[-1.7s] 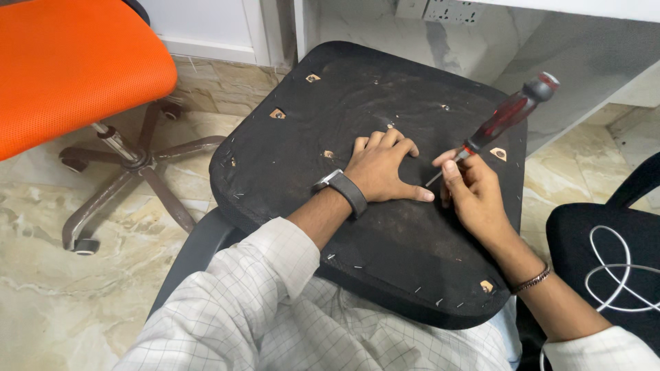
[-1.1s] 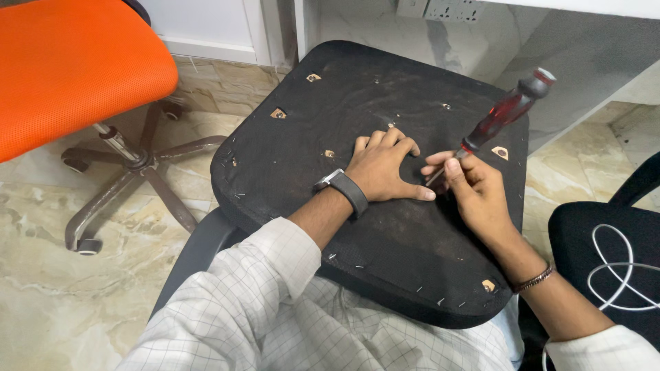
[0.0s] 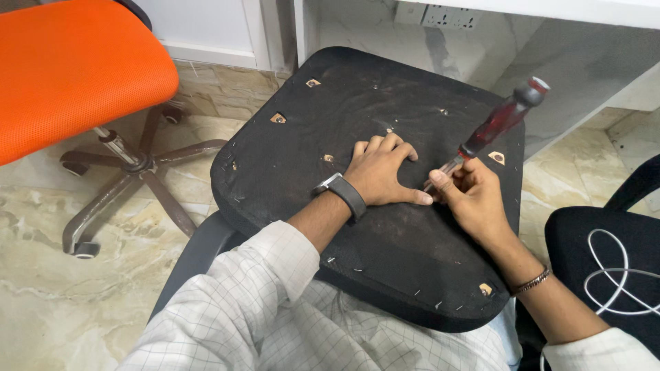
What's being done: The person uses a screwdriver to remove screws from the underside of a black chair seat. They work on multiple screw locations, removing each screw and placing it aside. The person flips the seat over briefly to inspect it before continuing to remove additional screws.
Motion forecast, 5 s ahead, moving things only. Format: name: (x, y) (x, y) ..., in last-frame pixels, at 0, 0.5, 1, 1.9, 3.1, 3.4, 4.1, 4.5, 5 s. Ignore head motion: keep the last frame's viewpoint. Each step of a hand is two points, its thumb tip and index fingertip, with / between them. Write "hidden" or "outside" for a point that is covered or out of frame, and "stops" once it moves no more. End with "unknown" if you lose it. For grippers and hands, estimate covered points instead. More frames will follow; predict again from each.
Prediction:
red and black screwdriver: (487, 133) (489, 135) (493, 130) (490, 134) (485, 147) (482, 142) (476, 133) (485, 138) (486, 143)
left hand: (430, 206)/(413, 161) (430, 206)/(414, 162) (429, 205)/(403, 188) (423, 204)/(415, 195) stops
right hand: (434, 172)/(437, 170) (439, 172)/(441, 172) (448, 164)/(447, 169) (446, 166)/(443, 170) (434, 178)/(434, 175) (433, 177)/(432, 175) (437, 174)/(434, 180) (432, 178)/(434, 177) (430, 179)/(432, 181)

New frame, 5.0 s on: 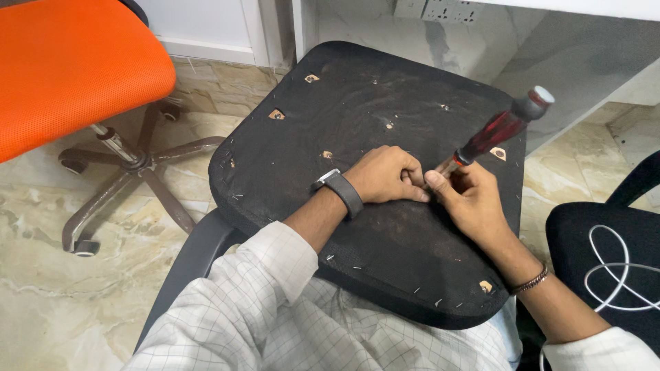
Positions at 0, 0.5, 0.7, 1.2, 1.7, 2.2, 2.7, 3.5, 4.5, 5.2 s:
red and black screwdriver: (488, 138) (482, 128) (490, 138) (488, 130) (487, 128) (488, 133) (489, 133) (481, 124) (488, 129) (492, 134)
right hand: (431, 175)/(433, 177) (436, 171)/(426, 178) (429, 175)/(432, 181) (436, 171)/(425, 178) (440, 175)/(431, 168) (440, 174)/(426, 167) (439, 172)/(425, 168) (435, 172)/(428, 175) (443, 172)/(435, 168) (441, 166)/(444, 167)

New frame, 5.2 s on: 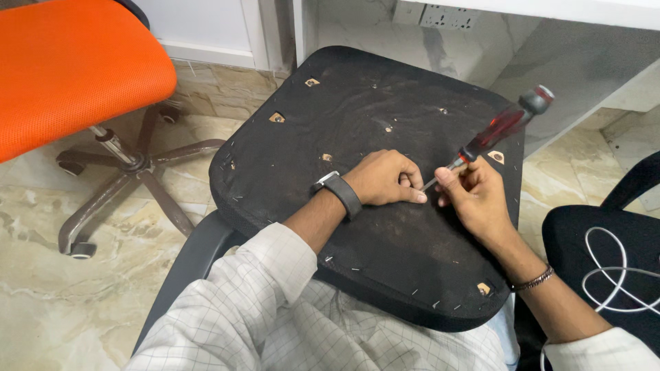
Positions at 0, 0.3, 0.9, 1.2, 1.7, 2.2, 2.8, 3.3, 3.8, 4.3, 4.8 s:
red and black screwdriver: (489, 137) (484, 135) (488, 136) (490, 140) (493, 142) (499, 159) (498, 145) (487, 137) (489, 143) (443, 139) (414, 173)
left hand: (422, 202)/(414, 193) (422, 203)/(412, 192) (423, 203)/(415, 191) (423, 202)/(414, 191) (423, 202)/(415, 189) (423, 201)/(410, 192) (421, 205)/(409, 196) (421, 205)/(408, 193) (420, 205)/(409, 193) (390, 194)/(380, 179) (279, 151)/(243, 127)
right hand: (439, 168)/(442, 170) (445, 170)/(434, 168) (444, 168)/(434, 169) (447, 170)/(437, 167) (447, 168)/(438, 170) (460, 181)/(446, 172) (458, 170)/(449, 169) (445, 170)/(442, 166) (432, 179)/(437, 177) (449, 174)/(453, 186) (455, 177)/(451, 176)

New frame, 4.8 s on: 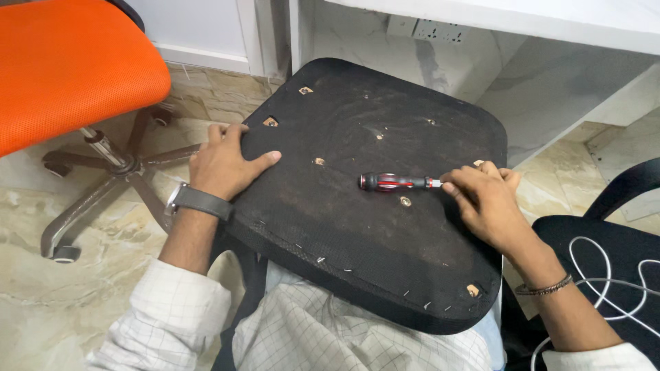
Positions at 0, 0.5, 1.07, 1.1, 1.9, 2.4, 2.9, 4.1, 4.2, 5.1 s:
red and black screwdriver: (407, 182) (430, 180) (501, 156) (504, 153) (559, 147) outside hidden outside outside (462, 200)
black chair seat: (361, 188) (361, 186) (372, 185) (376, 184) (434, 181) (472, 120) (474, 79) (433, 190) (435, 187) (389, 188)
left hand: (276, 157)/(240, 133) (226, 140)/(228, 141) (235, 180)/(241, 133) (237, 179)/(243, 132) (324, 204)/(327, 153) (369, 130)/(353, 65) (378, 9)/outside (284, 215)/(287, 134) (274, 176)/(280, 134) (283, 156)/(280, 159)
right hand: (446, 187)/(442, 186) (469, 181)/(476, 186) (526, 182)/(525, 190) (530, 180)/(528, 188) (587, 187)/(580, 184) (606, 149)/(582, 147) (614, 116)/(575, 115) (639, 206)/(622, 216) (645, 208)/(621, 214) (497, 197)/(507, 212)

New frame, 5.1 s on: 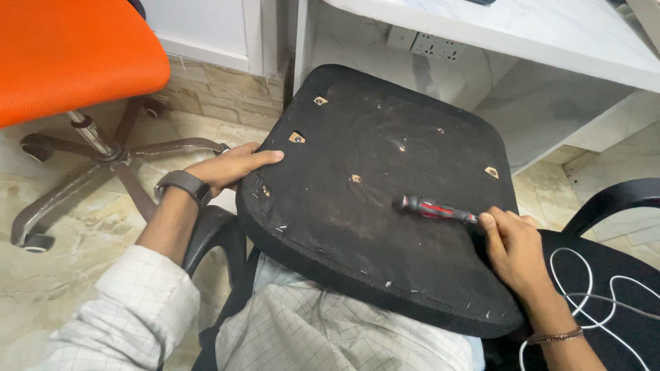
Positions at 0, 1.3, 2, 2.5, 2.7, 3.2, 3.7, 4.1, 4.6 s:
red and black screwdriver: (449, 212) (438, 189) (425, 175) (423, 184) (421, 183) (417, 182) (395, 159) (377, 151) (351, 161)
black chair seat: (384, 196) (391, 195) (403, 202) (404, 203) (404, 202) (404, 201) (397, 203) (399, 202) (402, 200)
left hand: (279, 156)/(273, 158) (295, 154)/(283, 150) (300, 167)/(299, 167) (300, 166)/(299, 169) (302, 165)/(295, 170) (299, 161)/(296, 167) (323, 164)/(308, 122) (308, 157)/(297, 122) (260, 138)/(283, 144)
right hand: (482, 212)/(490, 226) (466, 192)/(468, 210) (444, 188)/(437, 194) (460, 191)/(459, 193) (455, 191)/(457, 190) (436, 199)/(446, 192) (410, 169)/(425, 168) (383, 162)/(394, 155) (359, 173)/(354, 152)

